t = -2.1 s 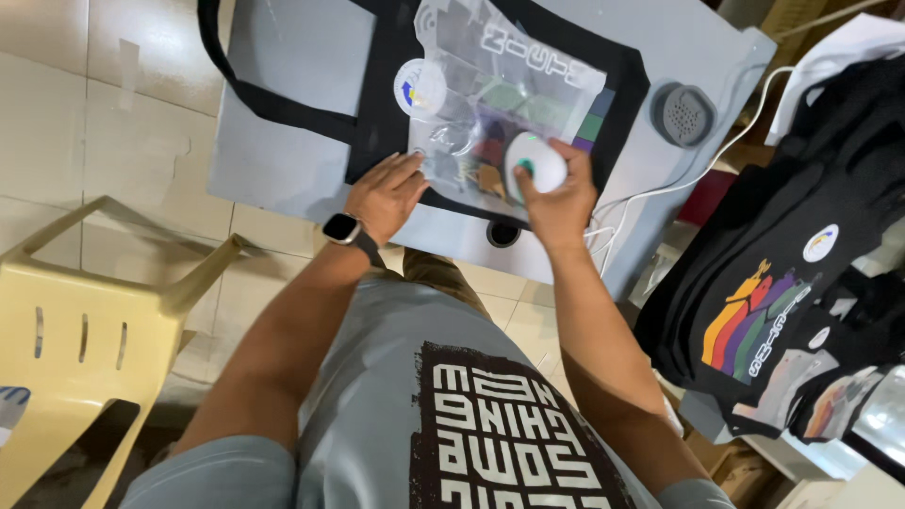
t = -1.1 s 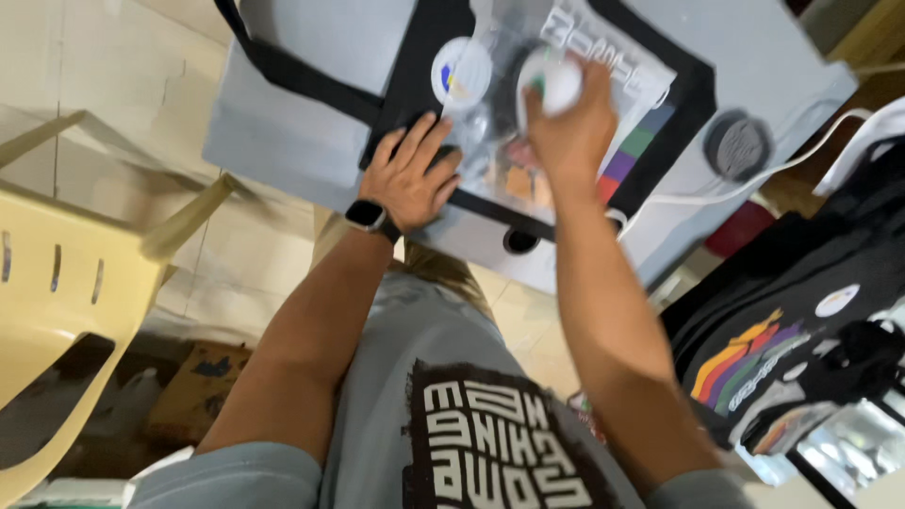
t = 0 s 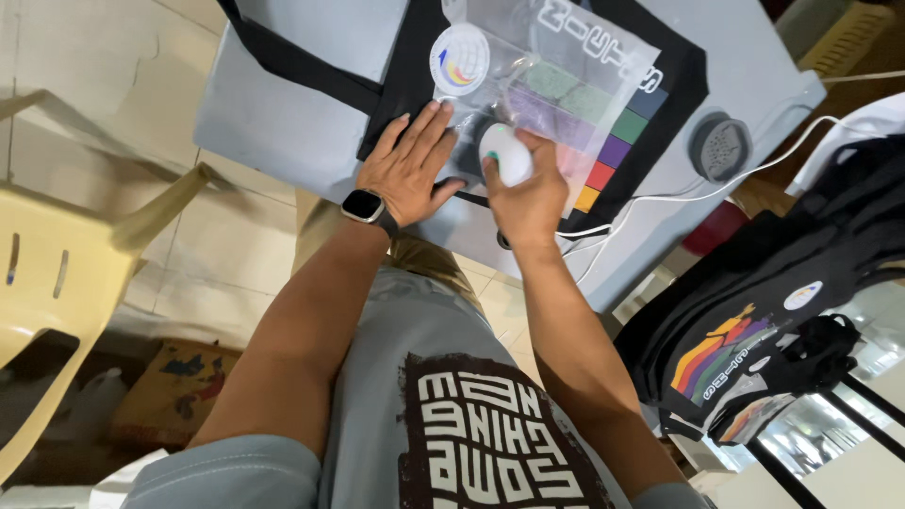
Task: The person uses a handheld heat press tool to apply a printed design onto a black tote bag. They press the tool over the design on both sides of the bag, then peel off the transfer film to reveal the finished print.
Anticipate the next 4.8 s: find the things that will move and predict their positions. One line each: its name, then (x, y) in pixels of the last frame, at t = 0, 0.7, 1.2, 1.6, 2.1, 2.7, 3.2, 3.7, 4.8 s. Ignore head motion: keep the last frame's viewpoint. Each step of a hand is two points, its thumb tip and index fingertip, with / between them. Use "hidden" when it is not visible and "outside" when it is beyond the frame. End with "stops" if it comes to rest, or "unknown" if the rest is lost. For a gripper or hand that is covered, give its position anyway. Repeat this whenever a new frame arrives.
white and teal mini heat press: (502, 153) (536, 97) (565, 75) (582, 129) (582, 127) (520, 155) (525, 161) (536, 135) (593, 17)
left hand: (466, 177)/(455, 134) (463, 176)/(454, 125) (461, 178)/(453, 123) (460, 177)/(457, 126) (461, 175)/(458, 125) (460, 174)/(456, 124) (460, 178)/(460, 126) (465, 176)/(463, 125) (465, 161)/(464, 111)
right hand: (492, 151)/(522, 128) (522, 96)/(556, 81) (548, 73)/(587, 46) (571, 126)/(607, 107) (570, 122)/(607, 103) (506, 165)/(532, 135) (511, 171)/(537, 141) (527, 131)/(560, 108) outside

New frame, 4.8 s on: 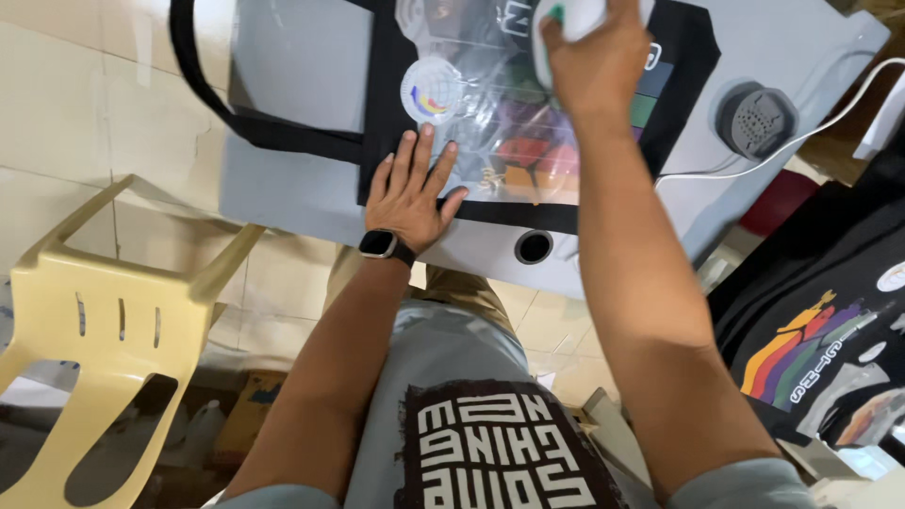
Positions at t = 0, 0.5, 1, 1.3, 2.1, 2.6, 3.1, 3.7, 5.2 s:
white and teal mini heat press: (568, 25) (564, 29) (496, 95) (499, 27) (556, 100) (532, 138) (516, 147) (582, 50) (559, 8)
right hand: (548, 13)/outside (553, 23)/outside (483, 103)/(509, 67) (483, 39)/outside (547, 101)/(575, 75) (517, 138)/(548, 111) (501, 149)/(528, 122) (568, 46)/(607, 20) (543, 8)/outside

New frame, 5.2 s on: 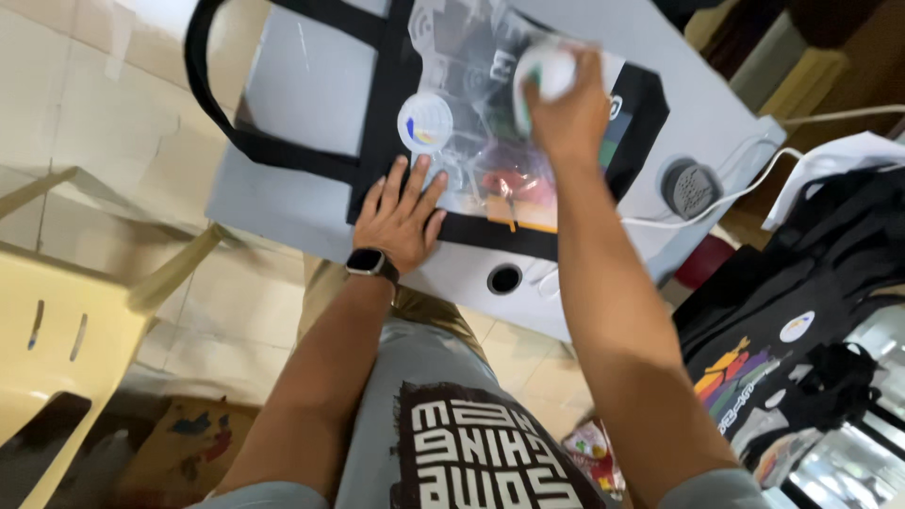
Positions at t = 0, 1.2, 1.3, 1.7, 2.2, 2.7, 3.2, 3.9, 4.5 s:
white and teal mini heat press: (544, 78) (590, 292) (582, 287) (568, 282) (469, 173) (456, 95) (443, 106) (431, 157) (447, 166)
translucent transfer film sheet: (498, 113) (500, 115) (501, 111) (464, 124) (457, 128) (463, 113) stops
left hand: (443, 209)/(445, 171) (425, 149)/(418, 149) (419, 147)/(413, 143) (389, 178)/(379, 173) (382, 200)/(381, 181) (374, 195)/(375, 189) (371, 196)/(374, 189) (373, 195)/(368, 191) (378, 195)/(380, 186)
right hand: (531, 76)/(562, 55) (590, 289)/(625, 279) (579, 283)/(617, 272) (563, 278)/(602, 264) (453, 167)/(490, 136) (440, 94)/(477, 73) (429, 104)/(464, 80) (421, 152)/(453, 130) (432, 162)/(466, 146)

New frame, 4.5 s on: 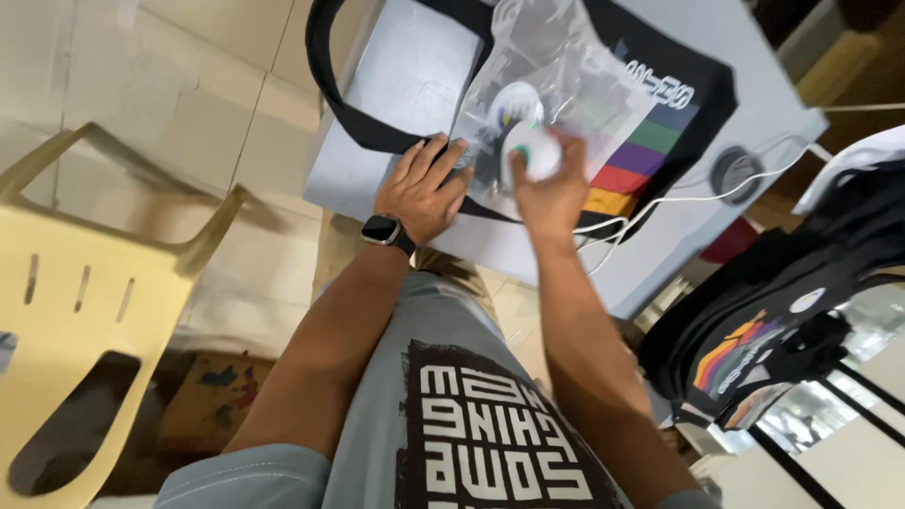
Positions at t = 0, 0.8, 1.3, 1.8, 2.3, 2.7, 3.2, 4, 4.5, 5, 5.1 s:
white and teal mini heat press: (530, 153) (576, 104) (550, 128) (695, 252) (786, 213) (748, 155) (738, 150) (749, 171) stops
translucent transfer film sheet: (552, 110) (552, 110) (552, 110) (552, 110) (552, 110) (552, 110) (537, 93) (576, 134) (608, 267) (603, 258) (613, 251)
black tote bag with colorful print: (587, 120) (587, 120) (587, 120) (587, 120) (587, 120) (587, 120) (587, 120) (589, 111) (596, 114) (570, 110) (553, 99)
left hand: (469, 183)/(470, 173) (465, 182)/(473, 170) (468, 183)/(472, 165) (477, 180)/(481, 161) (462, 159)/(463, 145) (433, 200)/(426, 178) (424, 170)/(404, 149) (457, 133)/(438, 95) (502, 199)/(517, 148) (459, 124)/(430, 58) (431, 100)/(415, 62)
right hand: (515, 148)/(552, 135) (568, 95)/(605, 81) (542, 123)/(578, 105) (697, 264)/(728, 248) (785, 233)/(825, 213) (749, 173)/(770, 142) (739, 171)/(760, 138) (602, 217)/(599, 222) (621, 317)/(621, 319) (610, 310)/(617, 308) (616, 309)/(615, 304)

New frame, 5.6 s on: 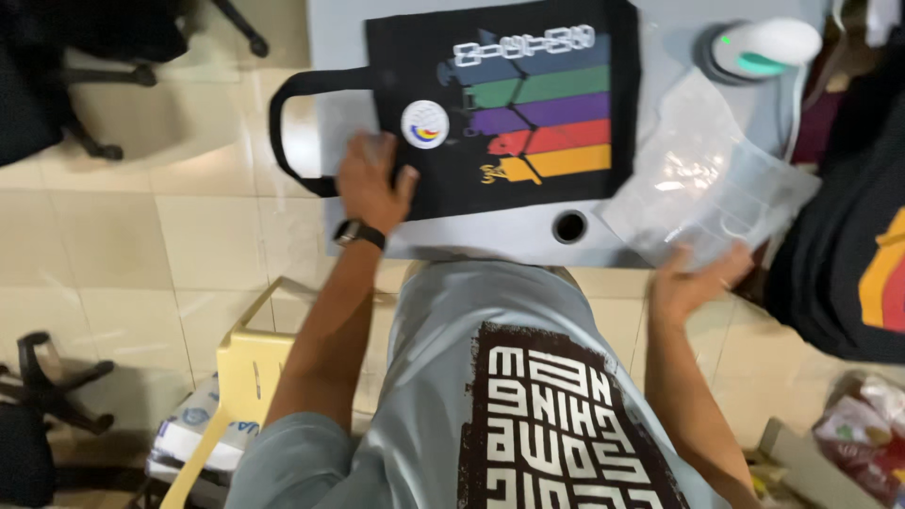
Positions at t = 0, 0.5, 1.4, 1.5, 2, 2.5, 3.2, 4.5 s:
black tote bag with colorful print: (498, 110) (474, 96) (474, 96) (474, 96) (474, 96) (474, 96) (486, 115) (467, 103)
left hand: (407, 162)/(384, 130) (415, 202)/(389, 162) (410, 193)/(373, 153) (410, 195)/(371, 156) (412, 200)/(372, 159) (394, 203)/(372, 158) (395, 139)/(371, 142) (442, 202)/(421, 164)
right hand: (676, 245)/(728, 244) (533, 47)/(546, 40) (423, 188)/(401, 150) (449, 127)/(433, 91) (454, 159)/(443, 112) (468, 164)/(468, 127) (599, 107)/(624, 103) (461, 196)/(465, 153)

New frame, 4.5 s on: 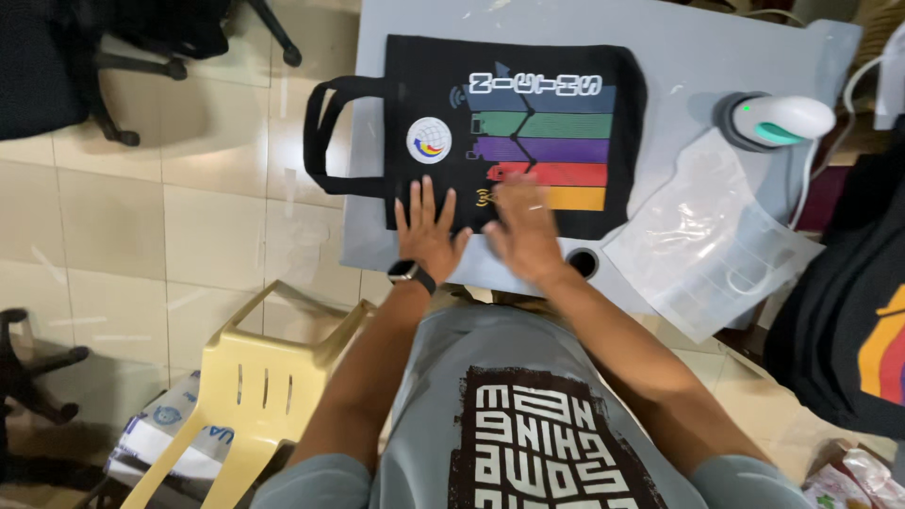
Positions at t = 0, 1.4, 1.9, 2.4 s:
black tote bag with colorful print: (509, 137) (509, 137) (501, 150) (512, 179)
left hand: (469, 229)/(454, 190) (450, 251)/(442, 207) (406, 209)/(370, 208) (357, 168)/(363, 144)
right hand: (490, 225)/(499, 186) (598, 182)/(621, 155) (593, 221)/(605, 227) (661, 213)/(669, 203)

